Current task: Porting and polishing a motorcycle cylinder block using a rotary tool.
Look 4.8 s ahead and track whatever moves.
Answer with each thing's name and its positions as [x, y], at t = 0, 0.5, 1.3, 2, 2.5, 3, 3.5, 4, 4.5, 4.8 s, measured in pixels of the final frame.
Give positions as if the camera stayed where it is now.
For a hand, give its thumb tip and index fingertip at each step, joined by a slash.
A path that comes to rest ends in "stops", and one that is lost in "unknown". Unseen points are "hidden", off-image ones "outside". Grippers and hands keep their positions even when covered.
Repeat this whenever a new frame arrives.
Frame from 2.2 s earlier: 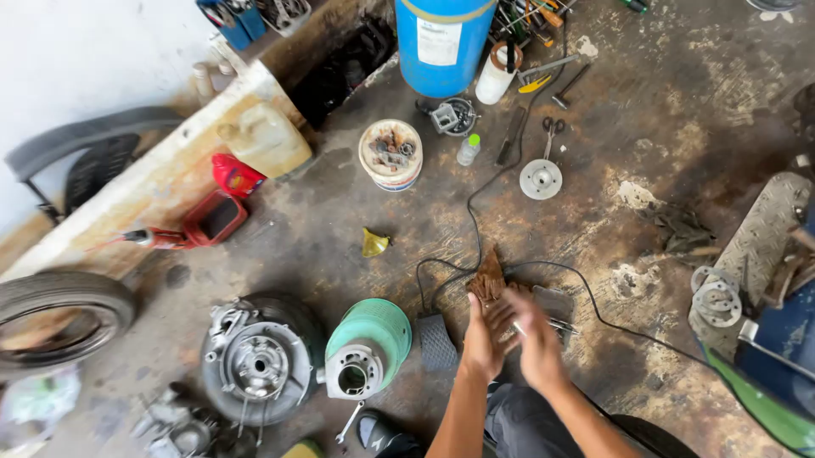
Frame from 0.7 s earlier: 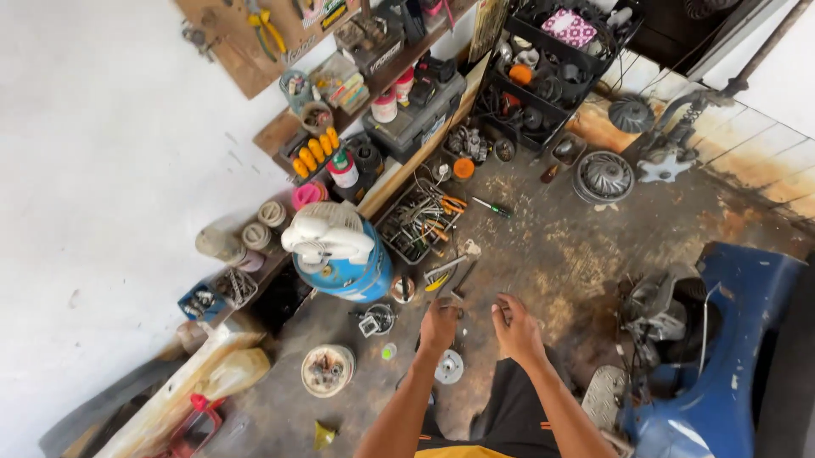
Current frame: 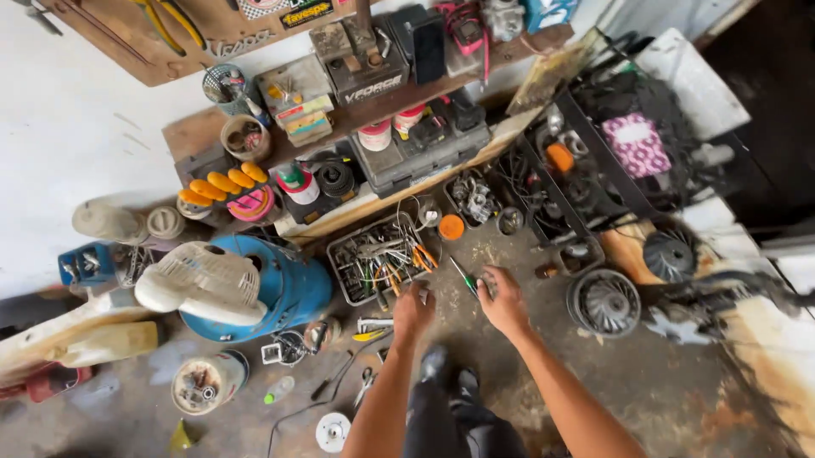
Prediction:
white cable with plug adapter: [429, 216] [429, 216] [426, 180] [481, 159] [492, 182] [686, 100] outside [767, 90] [683, 110] [663, 107]
left hand: [430, 294]/[427, 285] [419, 207]/[419, 207] [416, 194]/[414, 193] [406, 196]/[406, 198] [490, 157]/[488, 165] [661, 44]/[676, 44] outside [676, 158]/[670, 168] [660, 126]/[637, 96] [632, 127]/[614, 106]
right hand: [479, 280]/[482, 267] [448, 199]/[451, 185] [426, 180]/[429, 175] [486, 156]/[489, 152] [497, 193]/[490, 184] [660, 128]/[654, 113] [714, 201]/[696, 193] [804, 81]/[811, 64] [661, 131]/[687, 115] [652, 123]/[683, 89]

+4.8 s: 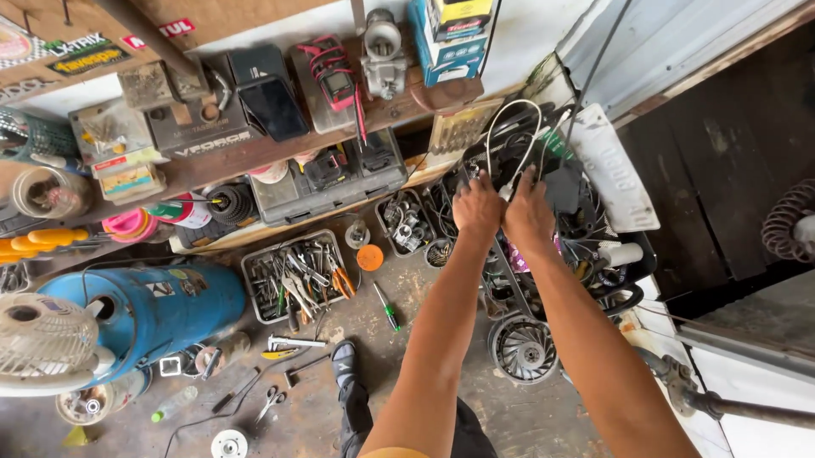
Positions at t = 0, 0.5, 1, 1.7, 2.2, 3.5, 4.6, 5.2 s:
white cable with plug adapter: [508, 188] [519, 160] hidden hidden hidden hidden hidden hidden
black power cord with plug: hidden hidden [386, 246] [366, 217] [375, 202] hidden hidden hidden
left hand: [494, 198]/[480, 172] [458, 248]/[448, 232] [359, 239]/[358, 242] [354, 215]/[350, 215] [361, 207]/[359, 203] [298, 364]/[302, 358] outside outside
right hand: [503, 202]/[534, 169] [467, 196]/[472, 165] [358, 213]/[363, 209] [350, 207]/[353, 211] [366, 195]/[364, 191] [290, 335]/[292, 331] outside outside

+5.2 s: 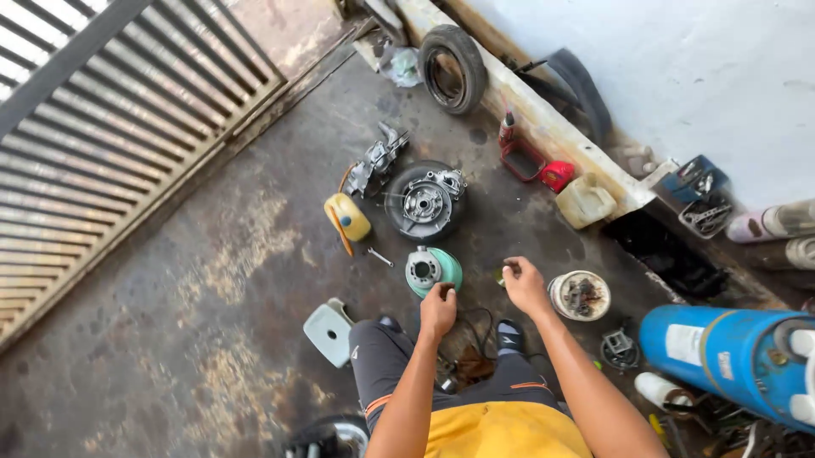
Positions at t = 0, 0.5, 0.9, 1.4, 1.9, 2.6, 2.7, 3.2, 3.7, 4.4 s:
silver rotary tool handpiece with flexible shaft: [442, 385] [442, 385] [442, 385] [442, 385] [442, 385] [454, 384] [455, 382] [459, 355] [447, 316] [414, 286]
left hand: [451, 292]/[453, 287] [431, 242]/[433, 244] [411, 267]/[414, 266] [462, 256]/[463, 253] [468, 288]/[479, 287] [438, 315]/[449, 313] [438, 310]/[449, 308] [433, 308]/[445, 305] [431, 260]/[443, 251] [420, 244]/[413, 228]
right hand: [505, 271]/[505, 264] [487, 261]/[491, 256] [456, 287]/[460, 285] [497, 320]/[500, 320] [474, 314]/[476, 316] [465, 388]/[458, 384] [462, 391]/[456, 382] [470, 362]/[470, 369] [465, 320]/[468, 331] [427, 291]/[438, 288]

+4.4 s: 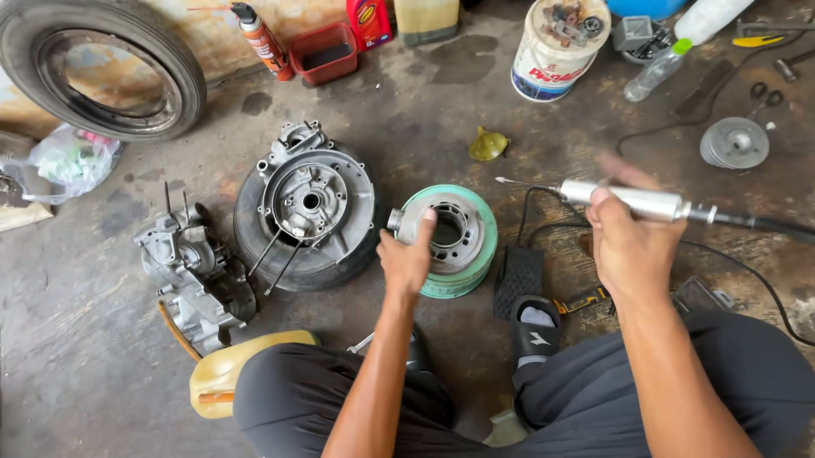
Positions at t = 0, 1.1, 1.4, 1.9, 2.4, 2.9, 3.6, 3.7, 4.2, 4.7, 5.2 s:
silver rotary tool handpiece with flexible shaft: [624, 200] [561, 282] [548, 285] [540, 288] [532, 287] [526, 285] [521, 283] stops
aluminium cylinder block: [442, 232] [448, 211] [451, 211] [453, 214] [454, 213] [457, 216] stops
left hand: [432, 218]/[382, 237] [451, 210]/[413, 175] [453, 210]/[417, 174] [454, 215]/[420, 175] [457, 214]/[422, 174] [459, 216]/[424, 176] [462, 218]/[428, 178] stops
right hand: [601, 200]/[605, 169] [540, 293]/[542, 258] [530, 295]/[531, 262] [522, 303]/[522, 266] [517, 300]/[517, 265] [512, 296]/[511, 263] [507, 293]/[506, 263] stops

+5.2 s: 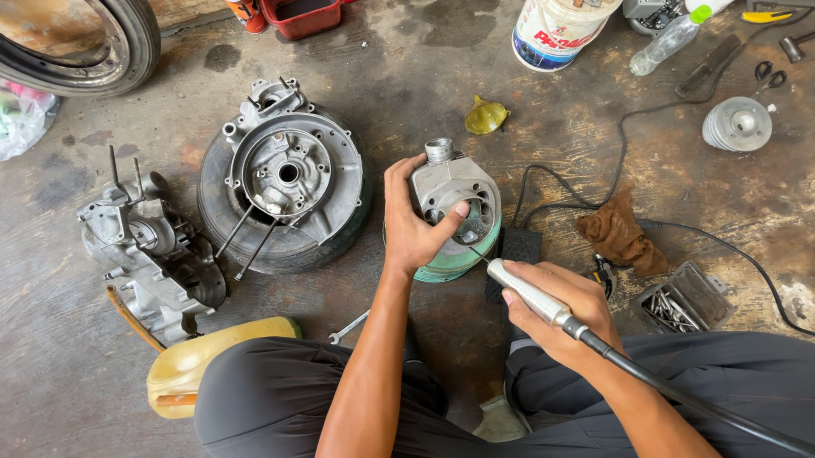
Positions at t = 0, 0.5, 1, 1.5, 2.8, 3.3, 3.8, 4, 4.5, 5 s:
silver rotary tool handpiece with flexible shaft: [530, 293] [531, 291] [532, 292] [530, 293] [532, 295] [529, 296] [527, 294] [544, 300] [549, 305] [541, 296]
right hand: [509, 301]/[508, 266] [509, 298]/[507, 263] [510, 301]/[509, 265] [508, 301]/[508, 266] [510, 291]/[503, 265] [507, 297]/[502, 269] [504, 293]/[500, 267] [520, 307]/[520, 267] [525, 312]/[523, 275] [520, 305]/[515, 267]

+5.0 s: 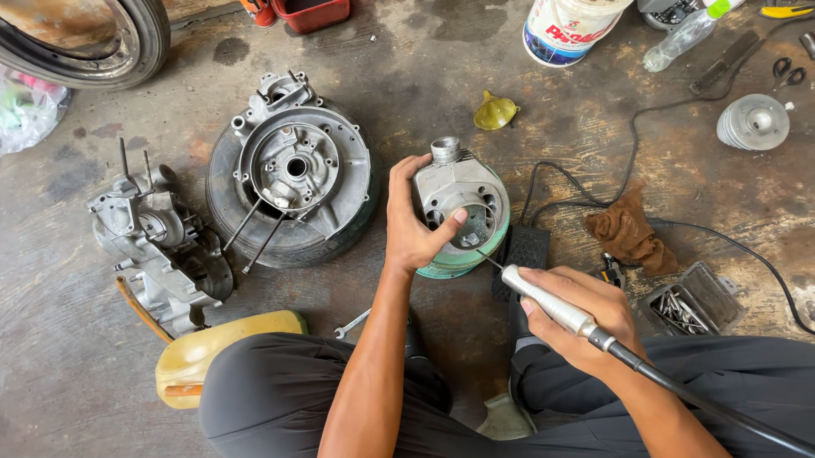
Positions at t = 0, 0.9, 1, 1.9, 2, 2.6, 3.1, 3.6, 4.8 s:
silver rotary tool handpiece with flexible shaft: [549, 299] [542, 294] [538, 293] [537, 298] [536, 299] [538, 299] [535, 301] [533, 302] [550, 313]
left hand: [464, 216]/[428, 158] [457, 216]/[426, 156] [457, 216]/[427, 156] [457, 217]/[428, 157] [457, 217]/[428, 157] [458, 216]/[429, 158] [458, 216]/[429, 157] [458, 214]/[429, 157] [447, 205]/[416, 151]
right hand: [527, 307]/[523, 269] [521, 294]/[511, 268] [518, 295]/[510, 269] [518, 301]/[510, 274] [517, 302]/[509, 274] [522, 302]/[511, 276] [517, 305]/[508, 278] [517, 305]/[507, 280] [531, 320]/[523, 282]

